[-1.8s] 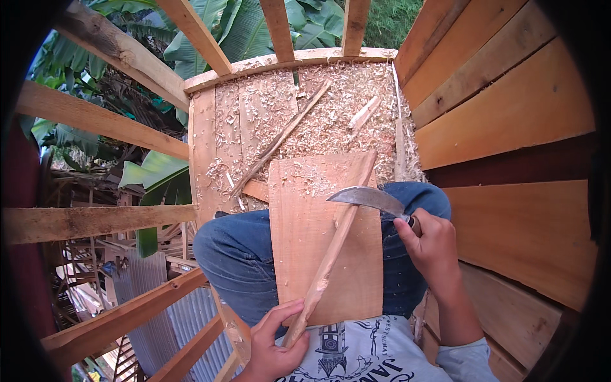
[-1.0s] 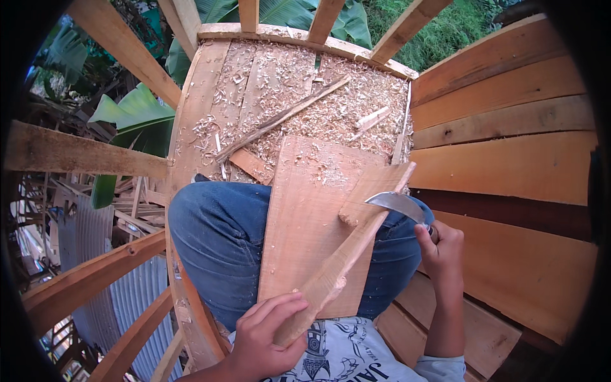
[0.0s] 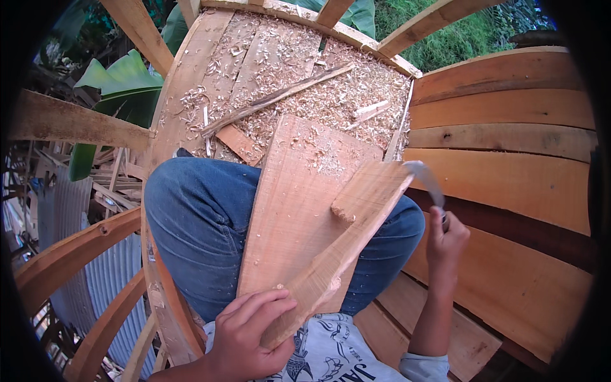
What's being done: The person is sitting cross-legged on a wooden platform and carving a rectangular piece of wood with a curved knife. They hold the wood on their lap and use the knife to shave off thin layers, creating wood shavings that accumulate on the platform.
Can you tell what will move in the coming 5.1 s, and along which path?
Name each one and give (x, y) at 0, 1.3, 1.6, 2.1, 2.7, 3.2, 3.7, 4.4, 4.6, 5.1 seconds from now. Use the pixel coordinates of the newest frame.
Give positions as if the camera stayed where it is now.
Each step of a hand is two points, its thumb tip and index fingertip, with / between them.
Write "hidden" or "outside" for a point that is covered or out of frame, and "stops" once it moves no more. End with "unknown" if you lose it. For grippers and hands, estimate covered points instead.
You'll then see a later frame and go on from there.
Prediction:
curved knife: (431, 185) (402, 199) (404, 196) (402, 200) (405, 194) (344, 246) (408, 174) (411, 170) (327, 204) (360, 168)
notched wood piece being carved: (340, 253) (343, 249) (342, 249) (344, 246) (343, 246) (350, 228) (335, 236) (323, 223) (301, 227) (296, 219)
left hand: (289, 332)/(291, 304) (288, 332)/(289, 301) (288, 332)/(289, 301) (288, 331)/(290, 302) (286, 329)/(288, 300) (286, 326)/(289, 296) (281, 324)/(283, 294) (272, 316)/(272, 286) (261, 310)/(260, 282) (259, 309)/(252, 283)
right hand: (433, 208)/(442, 232) (402, 217)/(415, 235) (403, 212)/(417, 229) (395, 228)/(404, 236) (387, 232)/(398, 236) (378, 234)/(390, 238) (392, 206)/(398, 217) (402, 196)/(387, 213) (351, 218)/(354, 226) (370, 187)/(368, 205)

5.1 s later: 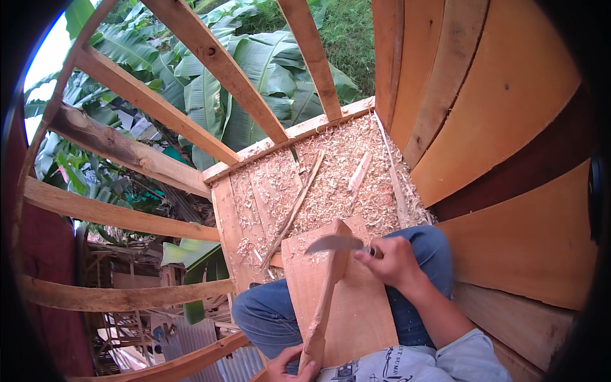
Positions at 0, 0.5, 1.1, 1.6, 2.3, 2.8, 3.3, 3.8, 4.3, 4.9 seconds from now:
curved knife: (346, 244) (340, 246) (363, 206) (384, 201) (362, 220) (361, 276) (366, 254) (364, 178) (353, 203) (349, 291)
notched wood piece being carved: (325, 298) (317, 291) (333, 291) (324, 296) (322, 300) (332, 308) (331, 306) (332, 306) (313, 310) (319, 320)
left hand: (314, 362)/(307, 347) (306, 355)/(299, 342) (318, 360)/(312, 342) (313, 366)/(305, 338) (320, 368)/(307, 335) (332, 367)/(312, 332) (335, 366)/(313, 331) (333, 369)/(313, 333) (322, 373)/(302, 339) (325, 381)/(304, 349)
right hand: (355, 254)/(377, 260) (346, 249)/(376, 250) (366, 220)/(383, 234) (378, 219)/(385, 232) (369, 233)/(376, 238) (362, 283)/(389, 280) (363, 254)/(397, 251) (366, 199)/(374, 208) (357, 220)/(370, 226) (348, 300)/(373, 295)

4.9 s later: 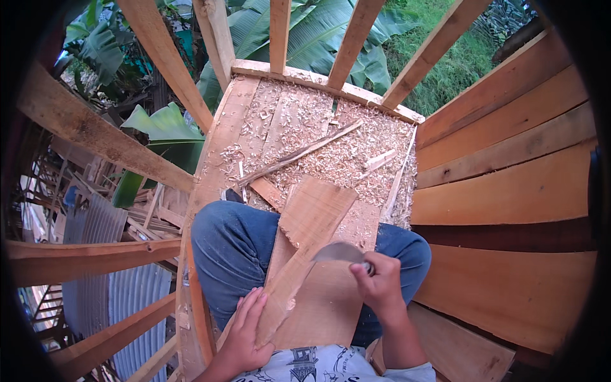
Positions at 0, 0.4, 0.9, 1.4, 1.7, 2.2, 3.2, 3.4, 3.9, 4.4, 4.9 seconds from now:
curved knife: (347, 253) (349, 232) (413, 182) (356, 225) (375, 211) (342, 248) (360, 237) (338, 252) (355, 236) (317, 248) (335, 215)
notched wood piece being carved: (294, 269) (299, 265) (300, 266) (299, 265) (300, 265) (302, 271) (303, 265) (300, 268) (297, 263) (285, 264) (285, 253)
left hand: (271, 342)/(263, 296) (270, 336)/(266, 290) (265, 334)/(264, 289) (267, 333)/(266, 289) (268, 332)/(266, 288) (275, 335)/(270, 289) (275, 331)/(268, 288) (275, 329)/(269, 286) (271, 329)/(266, 284) (265, 326)/(266, 283) (263, 323)/(265, 280)
right hand: (347, 260)/(364, 268) (349, 243)/(382, 251) (403, 200)/(413, 223) (354, 234)/(385, 242) (374, 222)/(396, 237) (353, 256)/(378, 264) (358, 249)/(376, 259) (344, 257)/(364, 263) (355, 247)/(371, 254) (335, 247)/(352, 254) (342, 231)/(349, 242)

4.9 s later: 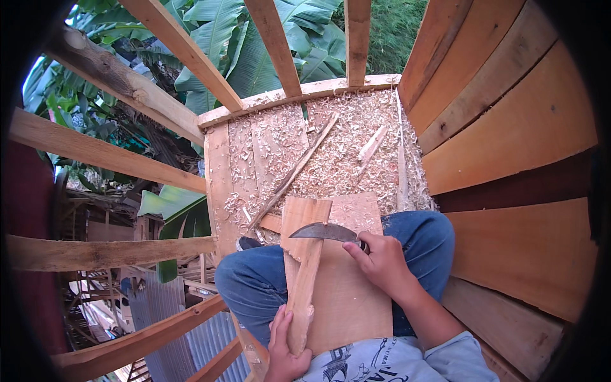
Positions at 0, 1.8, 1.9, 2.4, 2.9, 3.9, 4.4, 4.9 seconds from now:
curved knife: (333, 233) (336, 268) (322, 277) (348, 243) (326, 274) (329, 258) (340, 233) (320, 271)
notched wood piece being carved: (304, 282) (302, 288) (303, 292) (307, 289) (301, 294) (301, 285) (304, 282) (305, 289)
left hand: (303, 348)/(291, 313) (300, 356)/(289, 319) (303, 356)/(291, 319) (302, 357)/(291, 320) (298, 361)/(288, 318) (301, 360)/(287, 318) (301, 358)/(286, 316) (305, 354)/(291, 316)
right hand: (343, 248)/(360, 251) (345, 281)/(359, 279) (337, 288)/(357, 286) (352, 253)/(379, 254) (336, 283)/(364, 278) (334, 273)/(364, 268) (343, 246)/(370, 249) (335, 267)/(360, 264)

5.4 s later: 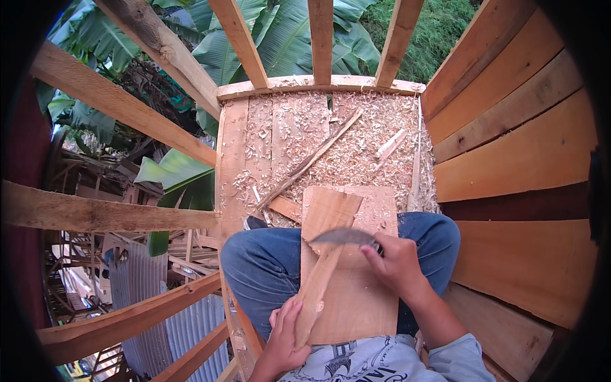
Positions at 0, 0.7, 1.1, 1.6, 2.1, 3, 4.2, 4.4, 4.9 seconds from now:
curved knife: (350, 237) (369, 221) (362, 246) (381, 207) (391, 199) (390, 214) (405, 254) (384, 257) (393, 270)
notched wood piece being carved: (320, 273) (326, 270) (330, 279) (335, 272) (336, 267) (323, 266) (358, 279) (388, 293) (385, 292)
left hand: (308, 344)/(299, 303) (312, 343)/(304, 301) (318, 339)/(310, 300) (328, 334)/(316, 293) (330, 331)/(316, 291) (309, 344)/(298, 303) (319, 342)/(327, 291) (348, 359)/(362, 315) (349, 364)/(331, 350)
right hand: (359, 248)/(375, 248) (376, 234)/(391, 240) (373, 263)/(380, 258) (394, 229)/(399, 234) (400, 218)/(402, 230) (390, 229)/(397, 237) (406, 268)/(405, 273) (391, 271)/(389, 275) (399, 281)/(403, 287)

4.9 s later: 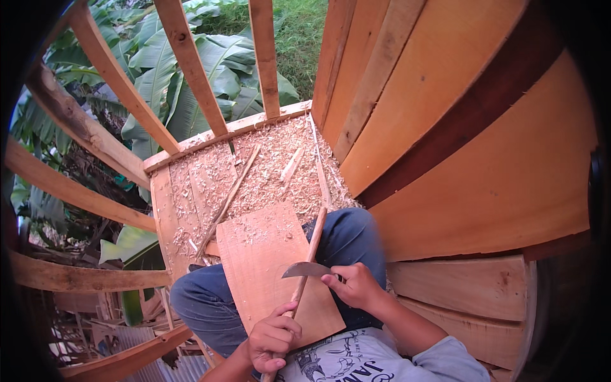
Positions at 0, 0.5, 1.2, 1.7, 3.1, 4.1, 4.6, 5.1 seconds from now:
curved knife: (313, 270) (329, 241) (338, 236) (330, 260) (322, 275) (341, 243) (318, 285) (322, 268)
left hand: (286, 360)/(275, 354) (281, 357)/(277, 353) (278, 355)/(277, 354) (280, 351)/(279, 357) (279, 346)/(282, 354) stops
right hand: (319, 277)/(334, 283) (332, 252)/(351, 259) (338, 252)/(357, 262) (332, 269)/(354, 271) (324, 280)/(351, 279) (342, 253)/(362, 265) (321, 294)/(344, 290) (325, 275)/(343, 274)

